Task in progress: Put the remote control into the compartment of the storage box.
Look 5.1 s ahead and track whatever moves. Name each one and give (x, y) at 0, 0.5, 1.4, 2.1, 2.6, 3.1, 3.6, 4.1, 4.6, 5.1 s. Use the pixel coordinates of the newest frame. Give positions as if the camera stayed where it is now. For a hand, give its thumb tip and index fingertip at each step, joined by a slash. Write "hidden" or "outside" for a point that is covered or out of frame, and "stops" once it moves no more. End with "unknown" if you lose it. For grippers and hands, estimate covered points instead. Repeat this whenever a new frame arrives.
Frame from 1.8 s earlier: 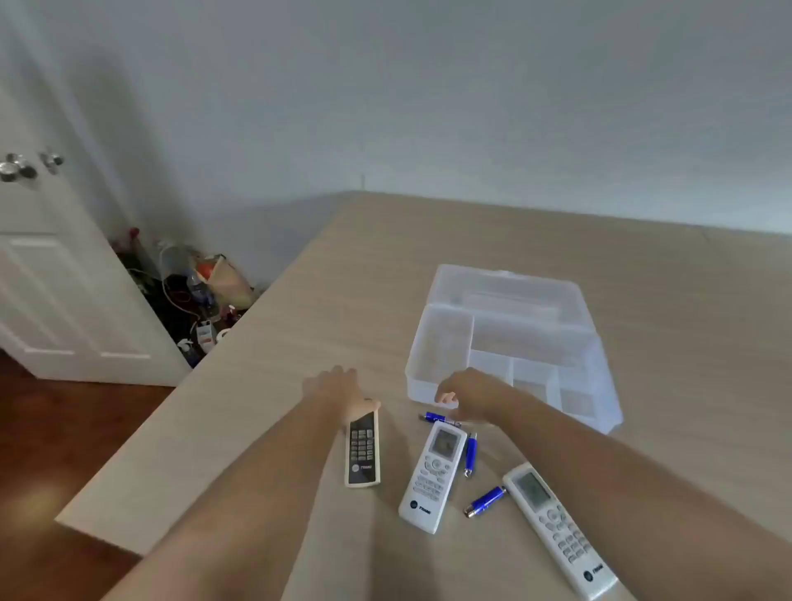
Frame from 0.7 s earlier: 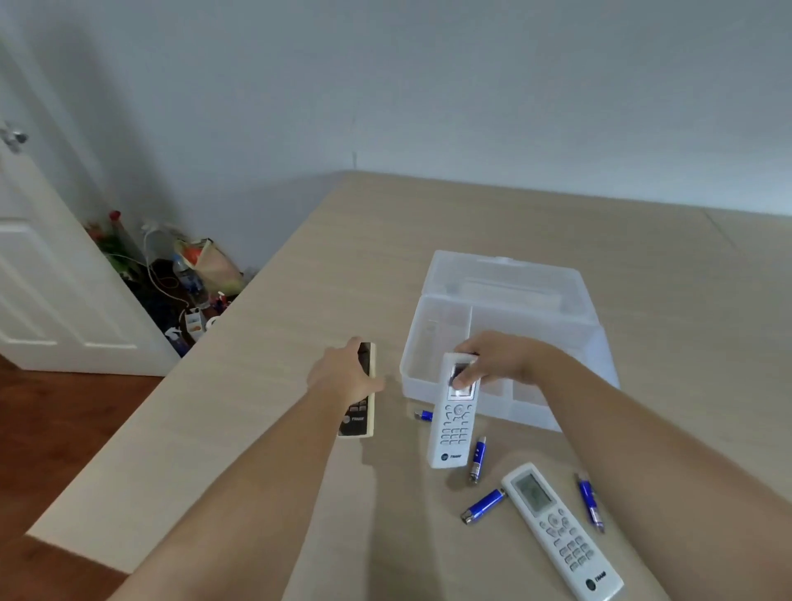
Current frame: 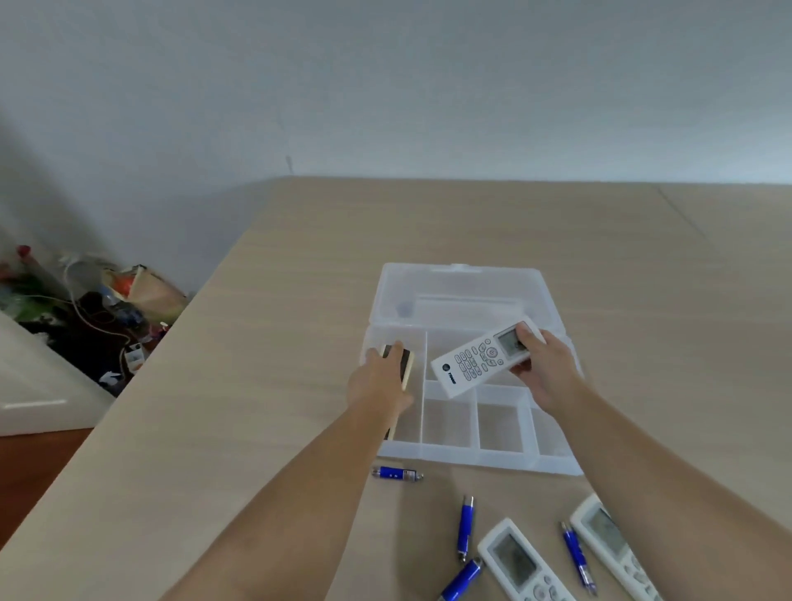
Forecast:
black and cream remote control: (396, 387) (384, 394) (378, 398) stops
white remote control: (488, 357) (481, 356) (472, 366) (469, 362) (472, 365) (472, 365) (472, 365) (472, 365) hidden hidden
white remote control: (537, 585) (537, 585) (537, 585) (537, 585) (537, 585) outside (584, 585) (442, 432) (406, 354) (413, 357)
white remote control: (625, 560) (625, 560) (625, 560) (625, 560) (625, 560) (642, 580) (716, 570) (603, 413) (484, 347) (471, 353)
left hand: (403, 391)/(398, 339) (380, 403)/(385, 379) (417, 373)/(419, 379) (414, 376)/(420, 379) (471, 377)/(467, 381) (504, 589)/(518, 532) (573, 569)/(569, 549) (489, 448)/(468, 440) (437, 355)/(440, 322) (437, 355)/(443, 325)
right hand: (516, 328)/(510, 332) (512, 335)/(507, 340) (480, 364)/(507, 373) (475, 384)/(509, 357) (528, 350)/(531, 356) (605, 570)/(610, 515) (656, 514)/(661, 523) (615, 369)/(609, 377) (516, 348)/(506, 347) (476, 362)/(509, 368)

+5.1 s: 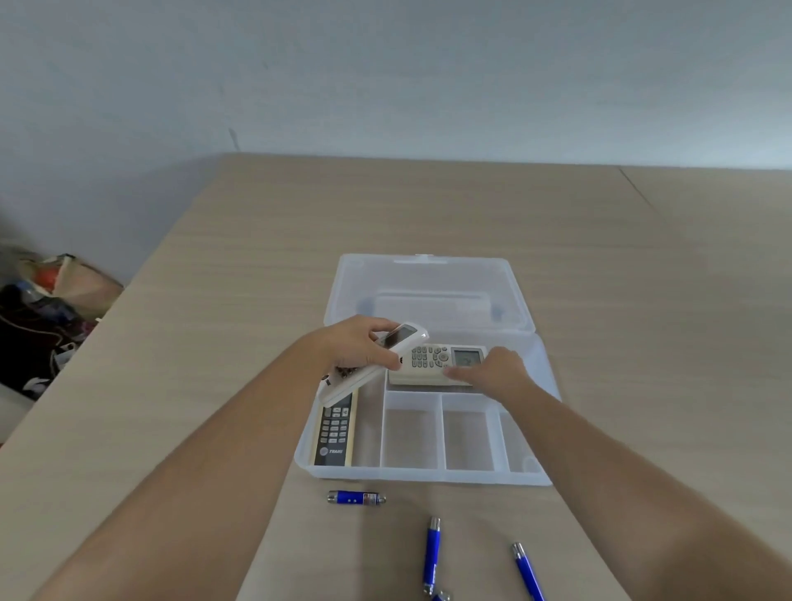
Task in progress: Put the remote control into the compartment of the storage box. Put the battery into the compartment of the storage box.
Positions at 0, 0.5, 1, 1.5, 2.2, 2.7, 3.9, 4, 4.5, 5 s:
white remote control: (372, 366) (402, 341) (442, 357) (437, 352) stops
white remote control: (437, 361) (444, 381) stops
blue battery: (355, 498) (355, 498) (355, 498) (355, 498) (357, 515) (358, 527) (475, 419) (476, 418) (496, 412) (526, 446)
blue battery: (432, 553) (432, 553) (432, 553) (432, 553) (432, 553) (441, 544) (548, 453) stops
left hand: (399, 364)/(406, 327) (429, 350)/(428, 319) (458, 371)/(473, 337) (451, 368)/(458, 338) (357, 533)/(353, 536) (351, 525)/(346, 510) (477, 413)/(474, 389) (480, 412)/(479, 387) (504, 407)/(493, 387) (534, 428)/(524, 416)
right hand: (443, 367)/(478, 370) (485, 338)/(507, 334) (543, 371)/(536, 365) (543, 370)/(536, 364) (482, 461)/(485, 469) (436, 539)/(455, 555) (544, 436)/(546, 436) (544, 437)/(556, 442) (543, 419)/(531, 408) (560, 434)/(562, 418)

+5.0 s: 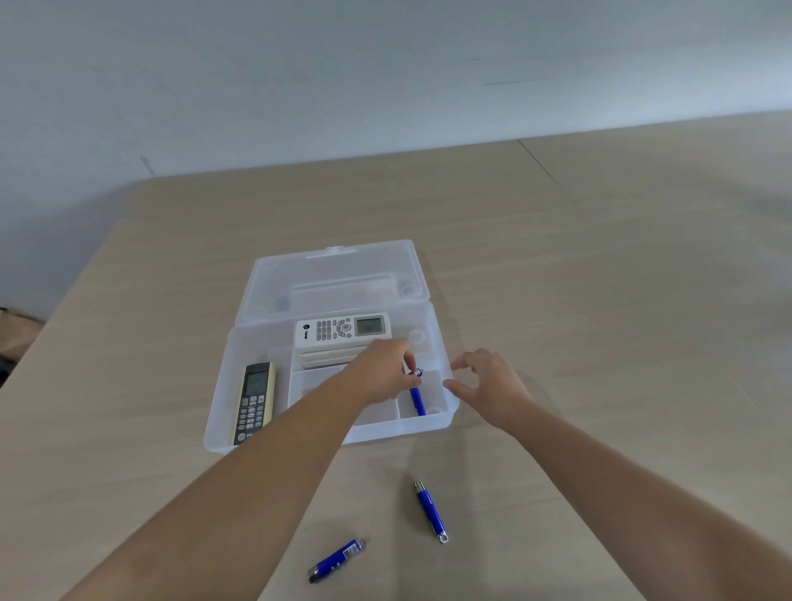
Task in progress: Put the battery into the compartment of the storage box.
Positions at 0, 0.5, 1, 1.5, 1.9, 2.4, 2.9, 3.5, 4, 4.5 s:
blue battery: (416, 395) (424, 407) (423, 410) (435, 403) (427, 398) stops
blue battery: (335, 561) (335, 561) (335, 561) (335, 561) (335, 561) (345, 560) (376, 418) (381, 372) (421, 399) (429, 407)
blue battery: (431, 512) (431, 512) (431, 512) (431, 512) (431, 512) (426, 495) (447, 409) (420, 397) stops
left hand: (419, 378)/(412, 370) (421, 383)/(422, 383) (421, 379)/(421, 376) (421, 391)/(426, 390) (402, 374)/(410, 384) (351, 567)/(333, 549) (382, 440)/(380, 428) (381, 360)/(366, 349) (414, 374)/(413, 361) (418, 393)/(420, 395)
right hand: (446, 380)/(451, 367) (447, 379)/(450, 370) (448, 379)/(451, 372) (446, 379)/(448, 377) (486, 376)/(484, 395) (417, 494)/(434, 490) (440, 392)/(445, 392) (424, 383)/(418, 380) (458, 363)/(441, 357) (467, 383)/(454, 379)

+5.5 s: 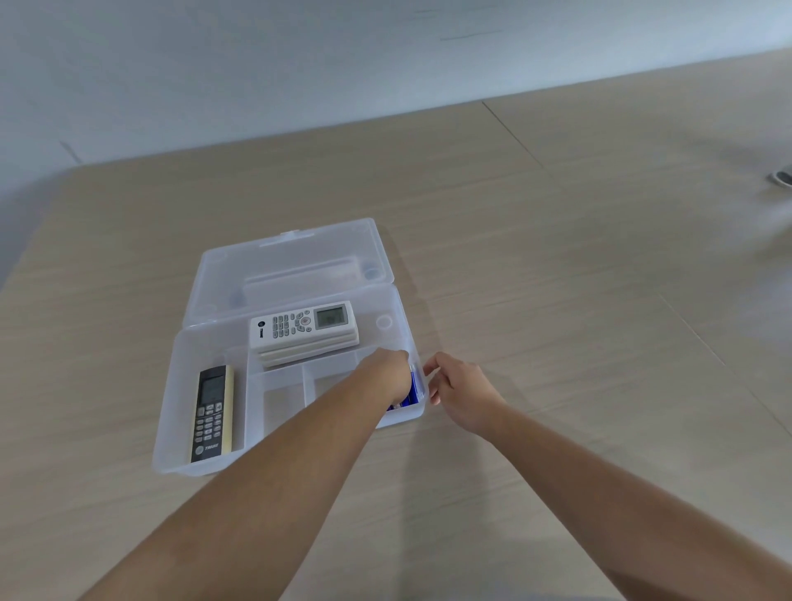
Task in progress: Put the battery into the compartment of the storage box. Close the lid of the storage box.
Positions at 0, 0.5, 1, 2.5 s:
blue battery: (394, 401) (389, 401) (378, 395) (378, 395)
translucent storage box lid: (288, 271) (288, 271) (301, 266) (295, 355)
left hand: (390, 391)/(402, 381) (383, 391)/(389, 371) (237, 263)/(227, 261) (181, 444)/(176, 420)
right hand: (451, 383)/(423, 381) (449, 378)/(424, 379) (394, 257)/(386, 250) (389, 397)/(388, 374)

